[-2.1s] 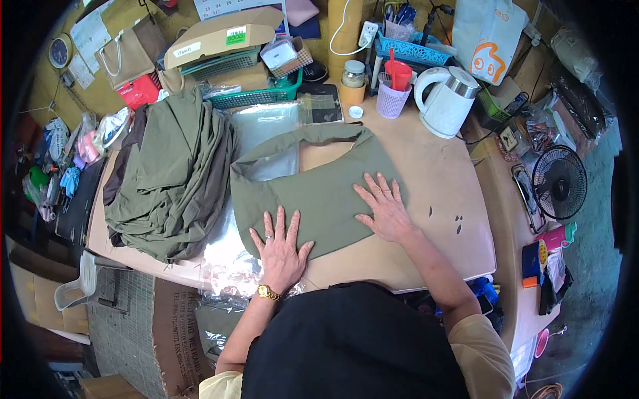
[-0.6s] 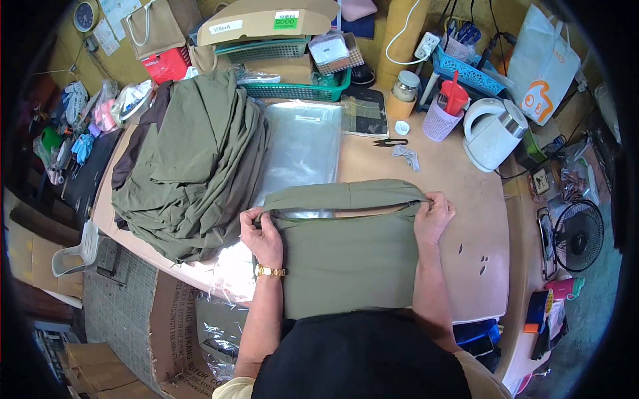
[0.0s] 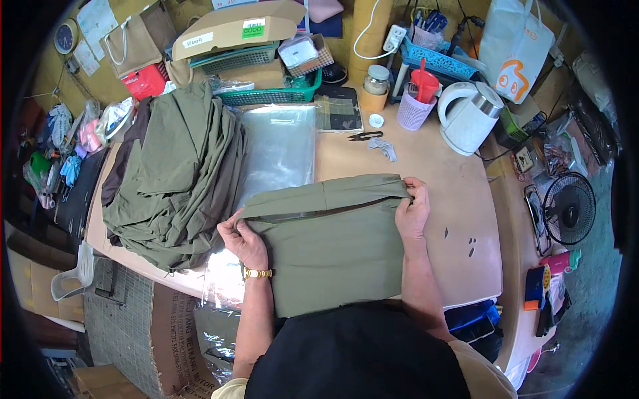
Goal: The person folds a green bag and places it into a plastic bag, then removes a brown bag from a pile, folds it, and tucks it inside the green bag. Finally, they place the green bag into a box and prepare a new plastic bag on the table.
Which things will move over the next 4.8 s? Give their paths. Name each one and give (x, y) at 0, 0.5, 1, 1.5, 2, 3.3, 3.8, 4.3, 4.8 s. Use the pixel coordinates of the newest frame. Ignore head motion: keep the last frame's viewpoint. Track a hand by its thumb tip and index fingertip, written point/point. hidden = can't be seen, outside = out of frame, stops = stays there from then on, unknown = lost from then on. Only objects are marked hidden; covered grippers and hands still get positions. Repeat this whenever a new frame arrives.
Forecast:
olive green shoulder bag: (329, 249) (334, 250) (326, 246) (324, 249) (325, 248) (349, 250) (352, 254) (349, 240) (348, 235)
left hand: (240, 214)/(239, 216) (328, 221)/(327, 215) (382, 209)/(381, 228) (399, 233)/(389, 246) (397, 224)/(394, 235) (363, 205)/(371, 195) (281, 217)/(276, 208) (339, 266)/(318, 229) (336, 250)/(319, 214)
right hand: (405, 193)/(406, 187) (397, 196)/(402, 193) (428, 184)/(414, 184) (395, 197)/(395, 206) (406, 216)/(403, 206) (387, 199)/(389, 176) (426, 166)/(420, 145) (378, 232)/(388, 208) (375, 225)/(388, 197)

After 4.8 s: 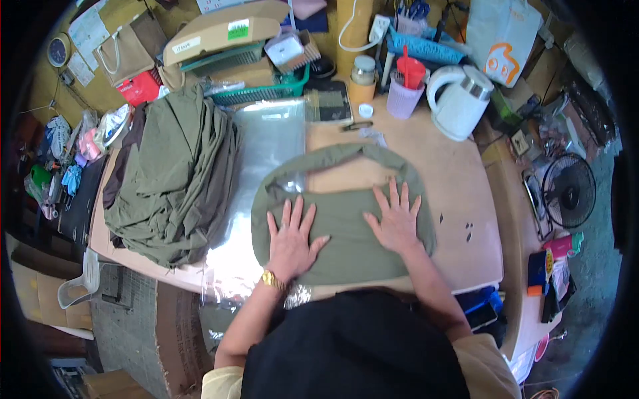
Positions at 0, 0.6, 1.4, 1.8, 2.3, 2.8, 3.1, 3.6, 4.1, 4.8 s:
olive green shoulder bag: (342, 224) (340, 222) (357, 196) stops
pile of green and brown bags: (172, 178) (172, 178) (172, 178) (172, 178) (172, 178) (172, 178) (167, 179) (154, 200) (140, 214) (141, 214)
clear plastic bag: (252, 180) (252, 180) (252, 180) (209, 226) (197, 243) (237, 205) (219, 197) (211, 175) (203, 158) (225, 163)
left hand: (328, 238)/(310, 204) (288, 274)/(292, 272) (236, 266)/(226, 246) (266, 282)/(271, 267) (237, 272)/(223, 249) (266, 222)/(258, 197) (275, 227)/(258, 199) (276, 225)/(265, 196) (272, 217)/(258, 189) (272, 225)/(258, 197)
right hand: (367, 212)/(378, 184) (378, 244)/(385, 213) (256, 258)/(254, 248) (253, 224)/(255, 224) (250, 243)/(247, 239) (210, 238)/(213, 199) (183, 207)/(195, 174) (189, 232)/(176, 212) (170, 259)/(173, 245) (281, 119)/(301, 91)

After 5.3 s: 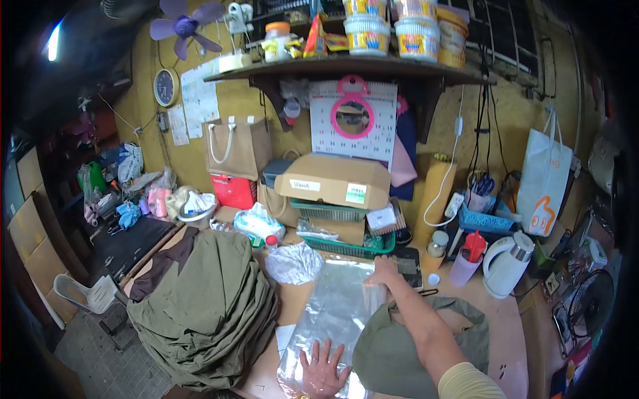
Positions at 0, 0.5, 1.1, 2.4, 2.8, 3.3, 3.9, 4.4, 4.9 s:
clear plastic bag: (333, 319) (333, 322) (328, 342) (334, 334) (334, 332) (334, 325) (336, 336) (334, 338) (324, 340)
white cloth: (294, 263) (294, 263) (294, 263) (335, 294) (352, 273) (379, 262) (337, 275) (345, 271) (352, 269)
left hand: (349, 369)/(341, 345) (344, 369)/(338, 349) (350, 386)/(339, 355) (296, 363)/(291, 344) (289, 362)/(289, 347) (282, 363)/(285, 350) (286, 367)/(286, 354) stops
right hand: (365, 283)/(377, 259) (369, 271)/(375, 258) (373, 284)/(376, 281) (314, 309)/(311, 298) (337, 270)/(334, 260) (364, 268)/(356, 264) (325, 287)/(325, 275) (350, 276)/(345, 268) (356, 283)/(355, 276)

